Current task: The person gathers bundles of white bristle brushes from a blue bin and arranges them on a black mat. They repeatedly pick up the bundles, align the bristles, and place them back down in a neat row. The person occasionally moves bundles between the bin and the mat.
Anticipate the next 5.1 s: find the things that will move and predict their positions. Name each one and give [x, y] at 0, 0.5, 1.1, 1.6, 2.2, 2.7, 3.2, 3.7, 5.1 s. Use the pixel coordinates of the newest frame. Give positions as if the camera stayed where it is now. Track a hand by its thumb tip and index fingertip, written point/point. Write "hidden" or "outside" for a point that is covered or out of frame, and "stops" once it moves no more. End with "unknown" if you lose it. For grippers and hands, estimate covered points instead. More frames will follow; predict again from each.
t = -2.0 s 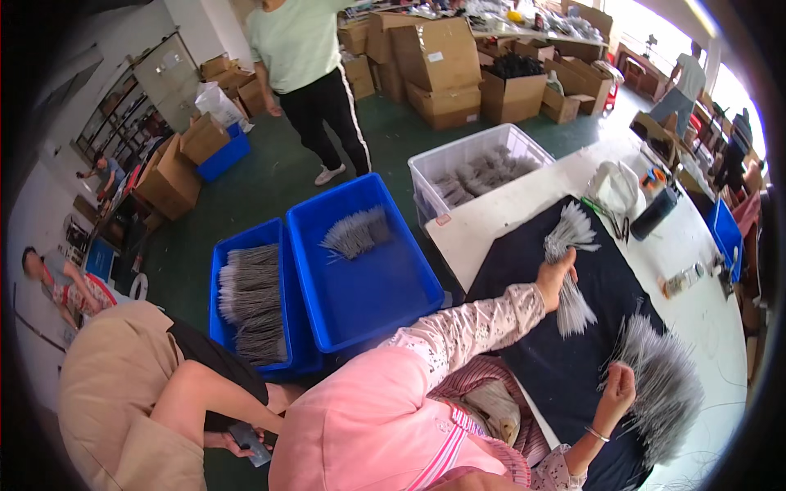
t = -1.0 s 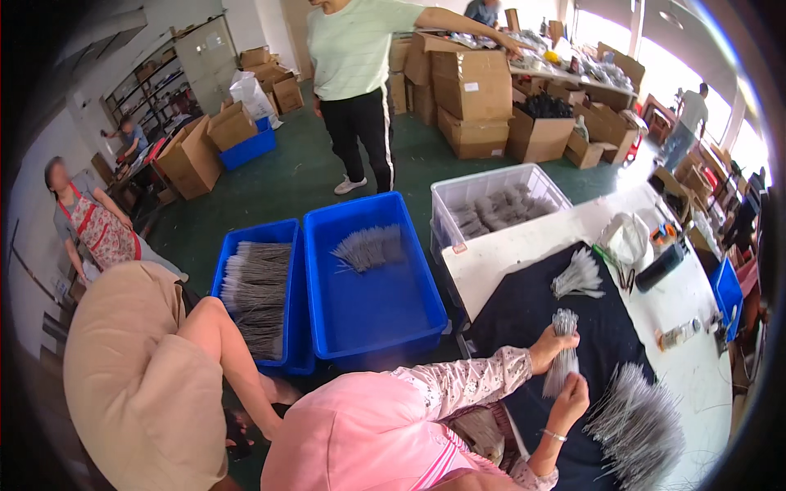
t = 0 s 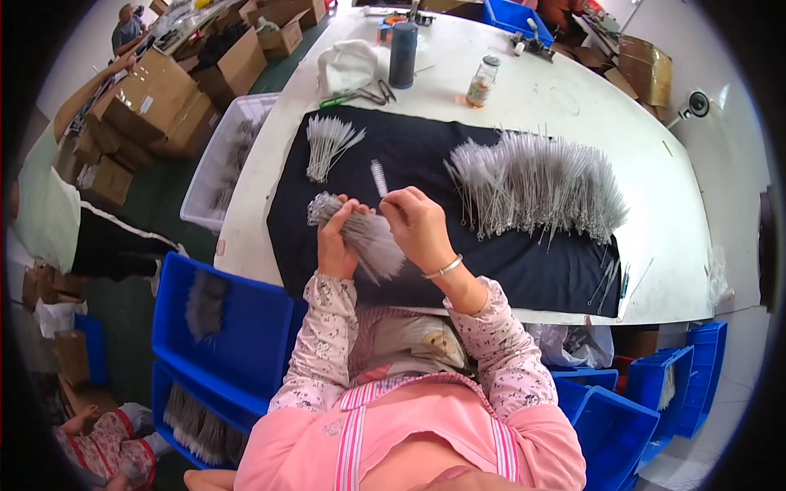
bundle of white bristle brushes: [360, 233] [368, 247] [385, 235] [384, 249] [387, 240] [407, 190] [399, 221] [377, 225] [386, 218]
left hand: [347, 206]/[345, 198] [364, 211]/[374, 201] [421, 230]/[422, 222] [416, 228]/[412, 225] [404, 230]/[397, 228] [336, 225]/[332, 203] [427, 254]/[423, 243] [402, 270]/[408, 255] [413, 255]/[408, 242]
right hand: [386, 207]/[389, 204] [401, 247]/[389, 239] [372, 243]/[366, 224] [373, 221]/[381, 216] [373, 218]/[368, 210] [452, 162]/[452, 180] [414, 240]/[400, 242] [407, 233]/[404, 231] [410, 228]/[410, 226]

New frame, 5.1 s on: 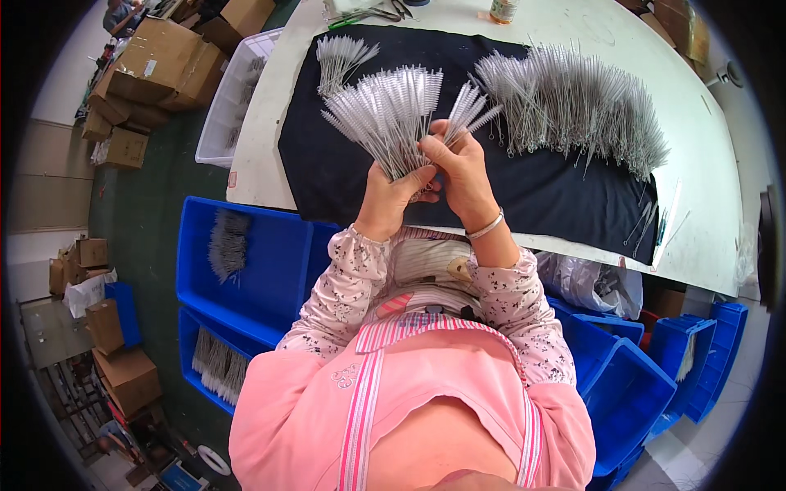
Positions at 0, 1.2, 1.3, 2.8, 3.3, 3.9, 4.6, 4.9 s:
bundle of white bristle brushes: [399, 126] [404, 120] [404, 120] [446, 126] [444, 125] [441, 125] [447, 128] [454, 126]
left hand: [432, 167]/[427, 153] [431, 165]/[418, 141] [431, 165]/[418, 142] [459, 168]/[458, 149] [455, 159]/[454, 140] [458, 167]/[435, 145] [454, 162]/[451, 148] [460, 162]/[453, 141]
right hand: [427, 136]/[427, 135] [441, 128]/[431, 125] [439, 129]/[431, 125] [467, 133]/[463, 128] [475, 131]/[464, 127] [459, 133]/[455, 128] [469, 130]/[459, 121] [474, 132]/[461, 129]

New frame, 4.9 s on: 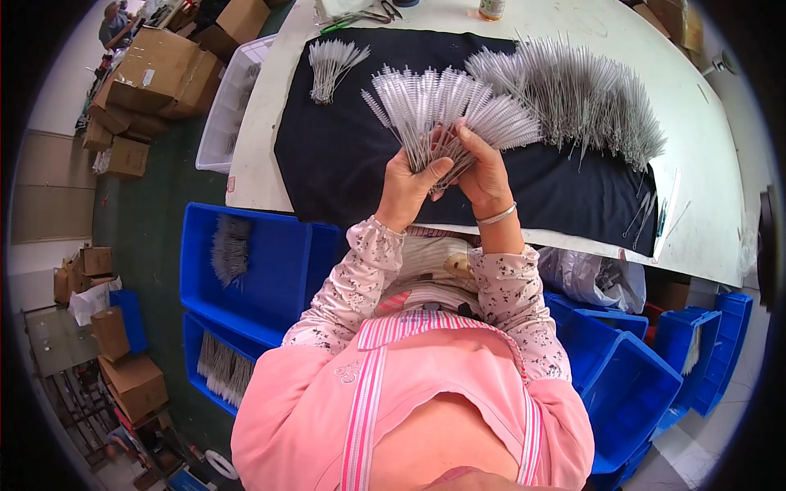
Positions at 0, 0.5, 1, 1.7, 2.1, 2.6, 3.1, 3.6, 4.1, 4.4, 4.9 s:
bundle of white bristle brushes: [442, 123] [440, 126] [444, 121] [447, 124] [448, 124] [413, 113] [455, 117] [415, 112] [403, 117] [403, 116] [410, 116]
left hand: [449, 158]/[443, 138] [444, 157]/[430, 145] [458, 168]/[427, 144] [456, 161]/[436, 144] [460, 166]/[434, 143] [435, 154]/[436, 152] [444, 173]/[417, 142] [443, 169]/[444, 165] [438, 154]/[437, 145] [434, 146]/[434, 139] [434, 142]/[434, 137]
right hand: [462, 128]/[450, 126] [467, 128]/[447, 126] [477, 136]/[442, 126] [477, 133]/[450, 128] [471, 130]/[463, 115] [461, 125]/[464, 100] [433, 131]/[432, 117] [441, 139]/[432, 119] [448, 129]/[439, 118] [442, 124]/[436, 117] [445, 123]/[438, 115]

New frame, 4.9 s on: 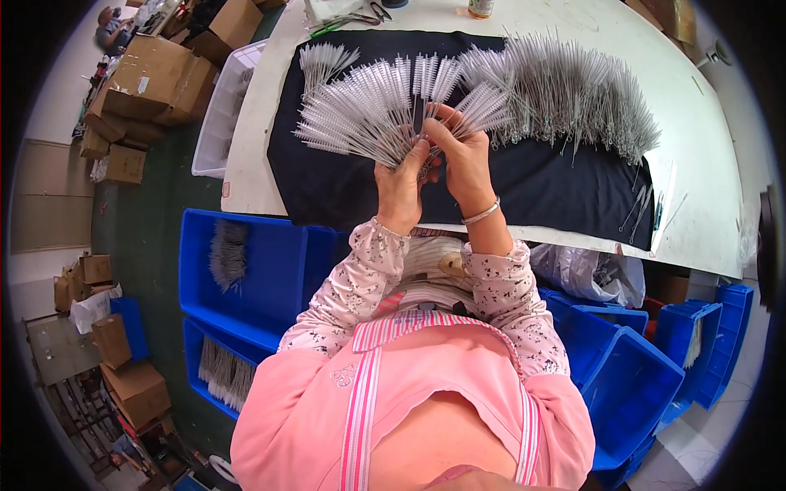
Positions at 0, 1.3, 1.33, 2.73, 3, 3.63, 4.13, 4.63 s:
bundle of white bristle brushes: [399, 117] [422, 107] [425, 106] [325, 66] [329, 60] [324, 67] stops
left hand: [423, 141]/[423, 136] [449, 162]/[453, 148] [452, 167]/[456, 154] [342, 86]/[295, 81] [342, 85]/[296, 79] [337, 90]/[295, 57] [494, 86]/[490, 93] [492, 81]/[474, 71]
right hand: [434, 122]/[427, 114] [444, 129]/[440, 113] [444, 136]/[441, 116] [430, 169]/[416, 168] [421, 171]/[409, 170] [507, 158]/[505, 154] [535, 97]/[559, 88] [532, 93]/[562, 84]

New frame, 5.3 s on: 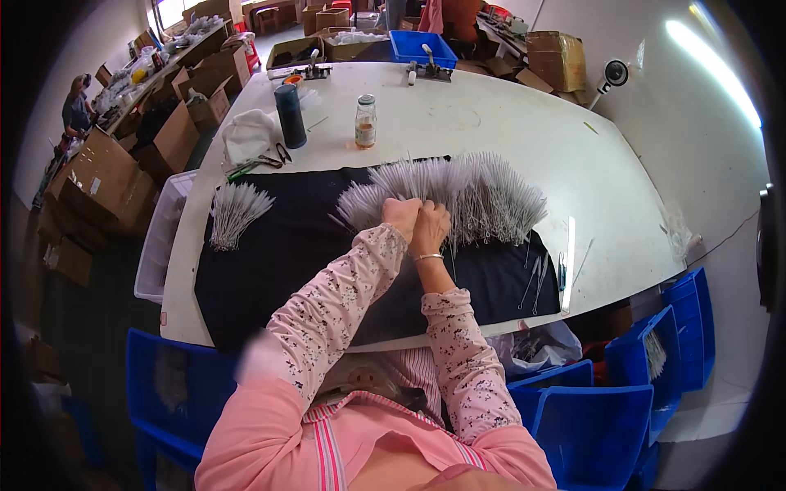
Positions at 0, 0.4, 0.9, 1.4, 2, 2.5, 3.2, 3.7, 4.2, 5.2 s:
bundle of white bristle brushes: [413, 196] [401, 189] [395, 186] [377, 174] [298, 232] [304, 253] [290, 281] [297, 275] [307, 281] [294, 279]
left hand: [421, 204]/[417, 208] [416, 193]/[397, 198] [416, 188]/[397, 180] [403, 177]/[393, 173] [328, 234]/[316, 229] [286, 283]/[269, 257] [335, 285]/[333, 249] [316, 259]/[306, 250] [319, 254]/[309, 235] [304, 268]/[291, 260]
right hand: [415, 211]/[425, 209] [399, 213]/[413, 203] [416, 216]/[405, 196] [431, 190]/[404, 199] [323, 268]/[331, 247] [312, 296]/[314, 291] [325, 310]/[339, 299] [241, 252]/[268, 241] [253, 243]/[278, 235] [297, 311]/[316, 298]

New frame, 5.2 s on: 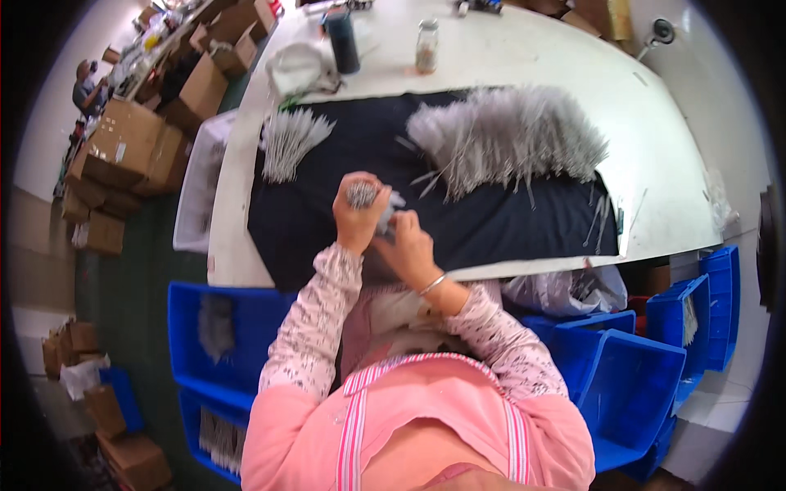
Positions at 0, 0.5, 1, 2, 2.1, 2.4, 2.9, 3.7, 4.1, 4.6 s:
bundle of white bristle brushes: [373, 201] [354, 184] [328, 182] [378, 238] [378, 232] [367, 234] [365, 238] [384, 197] [357, 206] [348, 213]
left hand: [386, 190]/[372, 180] [345, 154]/[338, 161] [309, 150]/[309, 154] [396, 227]/[392, 211] [395, 225]/[390, 208] [386, 226]/[386, 204] [391, 239]/[385, 196] [418, 234]/[402, 212] [393, 234]/[395, 227] [381, 253]/[379, 238]
right hand: [373, 237]/[394, 222] [372, 225]/[380, 225] [428, 187]/[424, 186] [367, 244]/[369, 234] [367, 236]/[370, 227] [353, 243]/[359, 229] [364, 245]/[363, 236] [400, 209]/[386, 208] [408, 219]/[403, 220] [372, 223]/[375, 219]

